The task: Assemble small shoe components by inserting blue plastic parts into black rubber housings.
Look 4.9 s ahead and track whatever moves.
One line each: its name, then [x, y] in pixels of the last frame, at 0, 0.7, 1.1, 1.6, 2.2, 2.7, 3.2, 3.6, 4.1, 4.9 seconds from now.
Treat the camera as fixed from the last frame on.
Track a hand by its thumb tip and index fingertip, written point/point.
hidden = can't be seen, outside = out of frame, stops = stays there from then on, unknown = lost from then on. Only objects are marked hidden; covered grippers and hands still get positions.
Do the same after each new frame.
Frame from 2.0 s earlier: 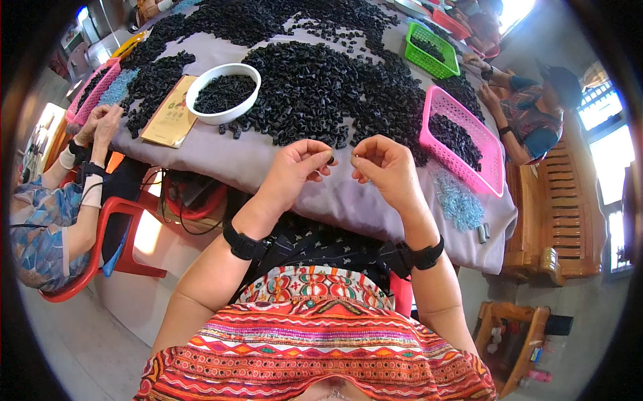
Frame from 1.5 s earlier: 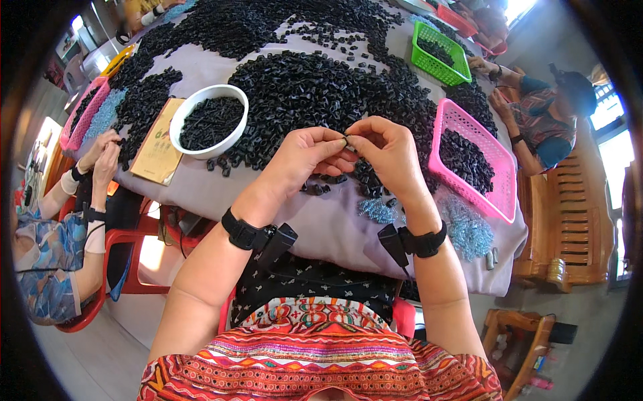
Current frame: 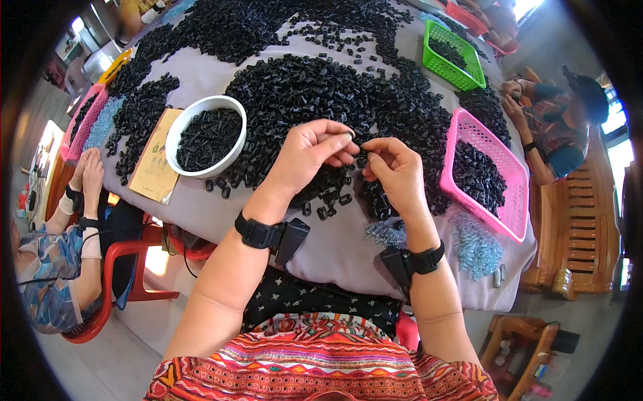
small black housing: [352, 135] [363, 157] [365, 155] [361, 151] [366, 148] [364, 149] [366, 153] stops
left hand: [343, 133]/[349, 132] [360, 157]/[363, 159] [358, 153]/[363, 155] [357, 153]/[362, 156] [359, 149]/[366, 151] [365, 155]/[372, 158] [363, 156]/[373, 164] [363, 156]/[373, 167] [364, 156]/[371, 174] [363, 158]/[371, 173]
right hand: [369, 155]/[364, 151] [368, 153]/[368, 150] [371, 152]/[372, 150] [367, 155]/[368, 150] [353, 169]/[361, 136] [355, 169]/[359, 141] [358, 170]/[364, 145] [358, 169]/[364, 147] [356, 171]/[362, 149] [355, 173]/[360, 151]

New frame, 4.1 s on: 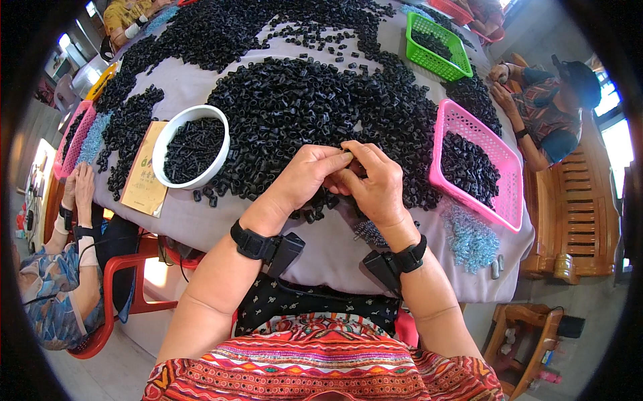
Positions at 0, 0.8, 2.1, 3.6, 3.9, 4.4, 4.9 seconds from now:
small clump of blue springs: [368, 233] [368, 233] [368, 233] [380, 231] [370, 226] [335, 199] [343, 208]
left hand: [349, 152]/[357, 170] [348, 154]/[357, 169] [334, 165]/[339, 153] [331, 161]/[334, 151] [331, 162]/[335, 151] [330, 163]/[334, 155] [330, 149]/[332, 145]
right hand: [341, 169]/[346, 146] [341, 171]/[345, 147] [433, 133]/[448, 113] [394, 234]/[399, 213] [382, 240]/[383, 214] [353, 193]/[349, 181] [343, 207]/[340, 197]

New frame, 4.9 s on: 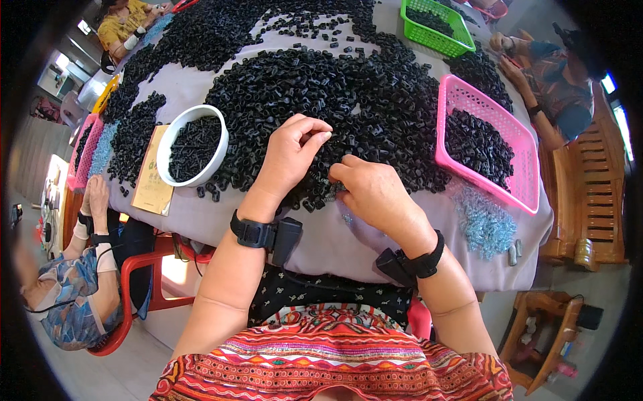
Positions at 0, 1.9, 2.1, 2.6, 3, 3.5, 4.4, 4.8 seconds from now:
small black housing: hidden [331, 132] [332, 127] [329, 122] stops
small clump of blue springs: [341, 194] [341, 212] [339, 199] [333, 210] stops
left hand: [326, 135]/[329, 131] [335, 140]/[335, 132] [334, 135]/[335, 126] [332, 130]/[332, 121] [329, 126]/[333, 116] [331, 129]/[333, 120] [330, 134]/[332, 125] [328, 129]/[331, 119]
right hand: [344, 193]/[340, 183] [342, 191]/[341, 187] [353, 173]/[349, 167] [340, 193]/[339, 186] [341, 187]/[344, 181] [348, 184]/[340, 174] [349, 183]/[341, 176] [336, 195]/[339, 185]

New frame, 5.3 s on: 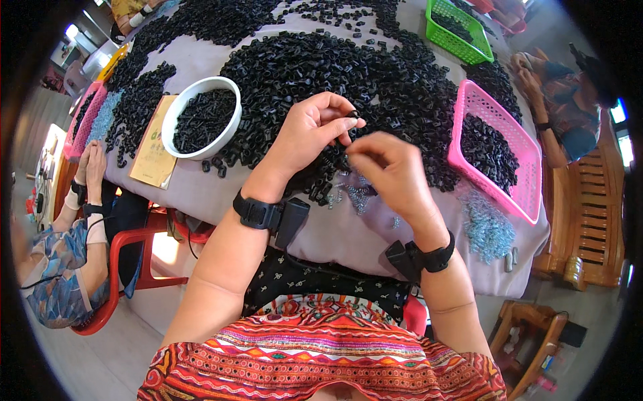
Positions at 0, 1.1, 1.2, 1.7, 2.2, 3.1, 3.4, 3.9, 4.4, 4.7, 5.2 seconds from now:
small black housing: [355, 115] [354, 112] [342, 101] [338, 98] [358, 117] [366, 139] [367, 141] [368, 138] [364, 129] [365, 121] [369, 126]
left hand: [352, 119]/[354, 111] [353, 118]/[356, 115] [341, 104]/[345, 101] [339, 102]/[340, 99] [352, 121]/[356, 115] [363, 144]/[368, 138] [364, 147]/[368, 141] [363, 141]/[365, 138] [362, 128]/[365, 126] [359, 120]/[362, 120] [370, 128]/[372, 141]
right hand: [355, 159]/[351, 152] [377, 135]/[375, 124] [370, 148]/[371, 143] [356, 168]/[350, 157] [378, 130]/[373, 119] [378, 138]/[376, 111] [378, 141]/[373, 116] [375, 140]/[370, 117] [368, 139]/[375, 108] [355, 140]/[368, 119] [358, 142]/[369, 123]

